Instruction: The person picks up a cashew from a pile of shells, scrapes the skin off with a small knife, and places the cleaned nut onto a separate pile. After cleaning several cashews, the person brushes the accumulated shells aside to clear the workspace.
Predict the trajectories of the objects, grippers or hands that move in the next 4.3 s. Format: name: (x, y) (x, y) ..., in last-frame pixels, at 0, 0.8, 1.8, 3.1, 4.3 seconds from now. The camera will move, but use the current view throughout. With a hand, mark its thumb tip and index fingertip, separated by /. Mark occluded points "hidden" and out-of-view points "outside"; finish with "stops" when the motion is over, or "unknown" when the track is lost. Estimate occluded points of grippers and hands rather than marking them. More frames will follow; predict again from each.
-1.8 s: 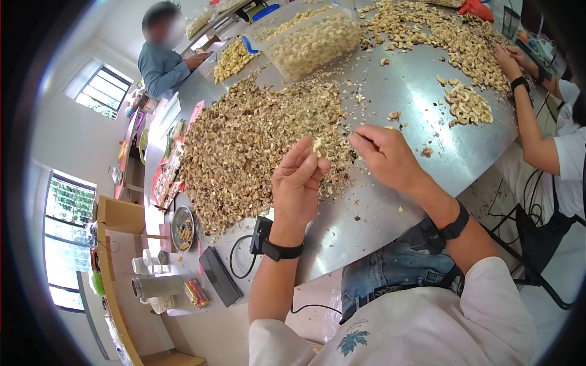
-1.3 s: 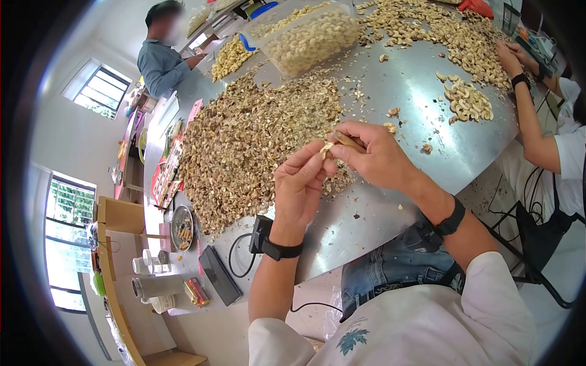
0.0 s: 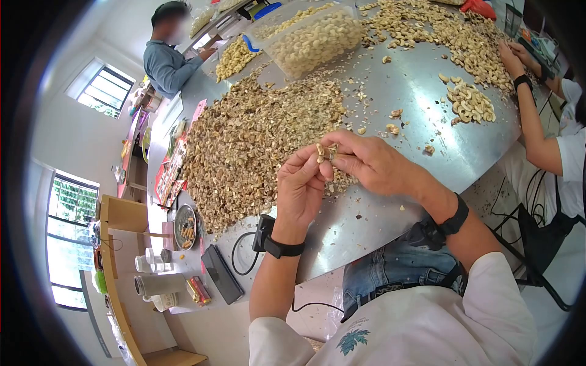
small knife with wooden handle: (335, 152) (337, 150) (341, 152) (357, 138) hidden
cashew nut: (320, 152) (323, 149) (326, 155) (333, 151) hidden
left hand: (315, 157)/(318, 144) (316, 160)/(321, 144) (319, 161)/(326, 154) (332, 163)/(330, 153) (301, 158)/(305, 149)
right hand: (339, 163)/(329, 145) (344, 158)/(330, 141) (344, 163)/(334, 146) (342, 147)/(342, 147) (387, 135)/(385, 134)

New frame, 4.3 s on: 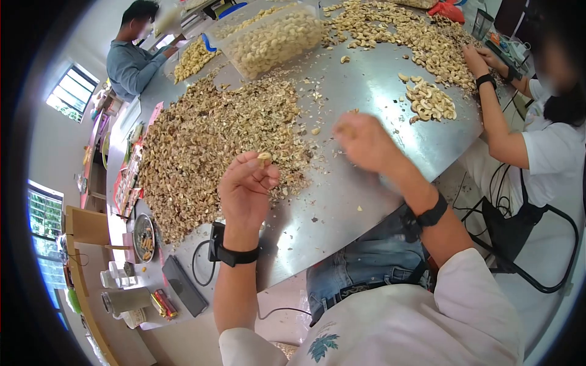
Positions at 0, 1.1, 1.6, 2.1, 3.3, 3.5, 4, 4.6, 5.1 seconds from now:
small knife with wooden handle: hidden (304, 140) (293, 161) (290, 159) (288, 163) (289, 160) (292, 167) (306, 162) (297, 166)
cashew nut: (265, 158) (283, 157) (281, 159) (281, 160) (279, 162) (279, 163) (282, 165) (287, 169) (287, 162)
left hand: (252, 161)/(256, 151) (293, 169)/(285, 146) (289, 171)/(282, 151) (287, 173)/(283, 157) (283, 173)/(279, 162) (285, 172)/(278, 163) (290, 175)/(280, 166) (297, 175)/(289, 166) (291, 173)/(285, 160)
right hand: (342, 135)/(341, 133) (288, 151)/(293, 155) (302, 167)/(302, 165) (300, 164)/(298, 158) (300, 167)/(295, 161) (301, 162)/(295, 153) (303, 173)/(306, 170) (296, 166)/(297, 159) (304, 171)/(309, 169)

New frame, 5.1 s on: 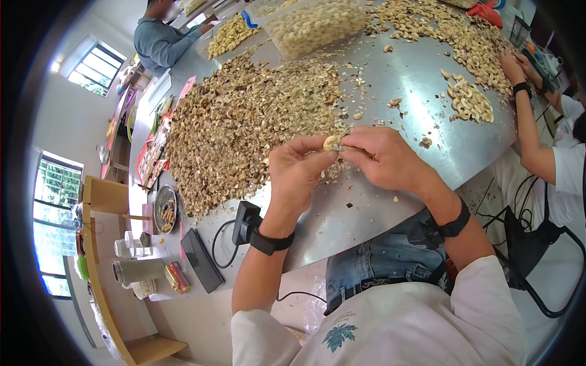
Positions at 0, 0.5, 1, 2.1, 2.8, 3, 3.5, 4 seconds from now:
small knife with wooden handle: (341, 148) (341, 142) (343, 140) (349, 136) (353, 134) (340, 132) (333, 144) (335, 139)
left hand: (334, 154)/(329, 141) (334, 157)/(328, 146) (331, 154)/(329, 145) (324, 141)/(329, 138) (328, 142)/(329, 132) (313, 139)/(319, 135) (309, 138)/(317, 133) (306, 139)/(315, 134)
right hand: (348, 154)/(352, 153) (351, 147)/(357, 146) (350, 145)/(352, 140) (343, 146)/(340, 143) (342, 145)/(336, 138) (343, 143)/(341, 133) (339, 152)/(343, 145) (341, 146)/(345, 142)

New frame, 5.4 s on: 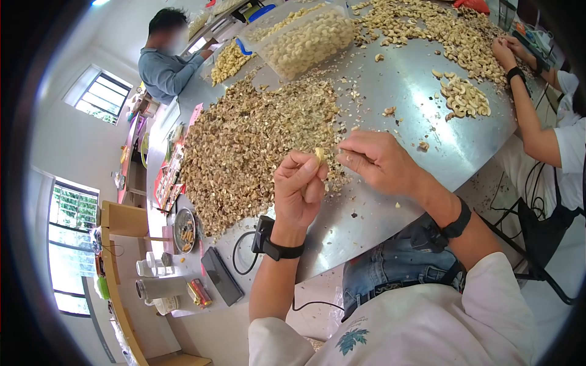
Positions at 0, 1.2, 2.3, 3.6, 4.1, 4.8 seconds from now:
small knife with wooden handle: (341, 151) (340, 152) (336, 157) (332, 154) (336, 148) (342, 138)
left hand: (308, 161)/(314, 156) (303, 152)/(319, 154) (328, 166)/(324, 146) (326, 166)/(320, 148) (326, 167)/(321, 147) (314, 157)/(319, 140)
right hand: (342, 159)/(350, 158) (331, 161)/(334, 167) (342, 165)/(352, 164) (340, 161)/(350, 160) (341, 151)/(351, 153) (345, 147)/(349, 150)

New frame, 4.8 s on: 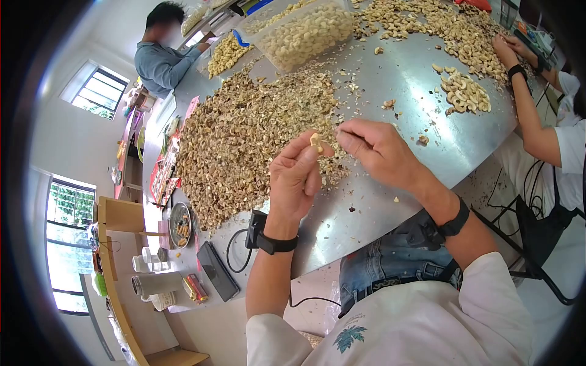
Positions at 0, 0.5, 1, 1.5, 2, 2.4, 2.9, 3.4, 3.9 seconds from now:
small knife with wooden handle: (341, 130) (333, 144) (334, 153) (329, 147) (334, 150) (334, 148) (331, 144) (329, 145) (341, 137)
left hand: (312, 149)/(317, 131) (325, 158)/(323, 136) (322, 159)/(322, 135) (324, 156)/(323, 135) (329, 158)/(325, 139) (331, 156)/(325, 140) (331, 155)/(322, 138) (326, 155)/(319, 138) (318, 150)/(318, 134)
right hand: (344, 139)/(347, 142) (340, 153)/(348, 155) (344, 162)/(347, 166) (347, 156)/(343, 143) (347, 158)/(345, 150) (347, 159)/(349, 153) (351, 155)/(351, 150) (343, 159)/(345, 155) (350, 137)/(348, 126)

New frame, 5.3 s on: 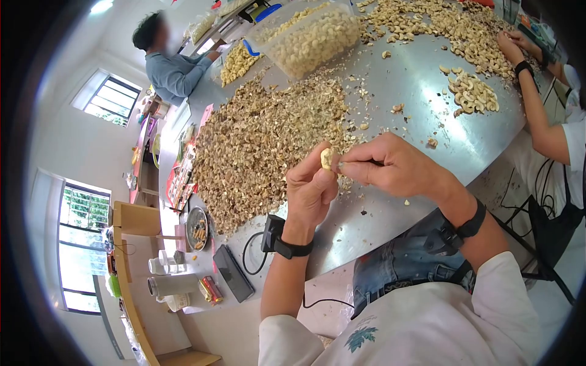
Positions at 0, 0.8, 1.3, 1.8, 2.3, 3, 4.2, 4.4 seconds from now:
small knife with wooden handle: (341, 162) (332, 154) (335, 134) hidden hidden hidden (356, 142) (359, 143)
cashew nut: (327, 159) (322, 153) (360, 164) (357, 216) (356, 214) hidden hidden hidden
cashew nut: hidden hidden hidden hidden hidden (321, 182) (334, 153) (339, 157)
left hand: (323, 172)/(322, 140) (321, 163)/(320, 138) (310, 157)/(319, 143) (291, 148)/(301, 151) (253, 149)/(264, 152) (320, 149)/(335, 156) (335, 162)/(332, 149) (338, 164)/(335, 152)
right hand: (349, 172)/(353, 177) (350, 163)/(345, 151) (342, 151)/(344, 148) (371, 109)/(379, 116) (355, 221)/(358, 211) (389, 118)/(391, 114) (342, 156)/(346, 158) (343, 155)/(348, 160)

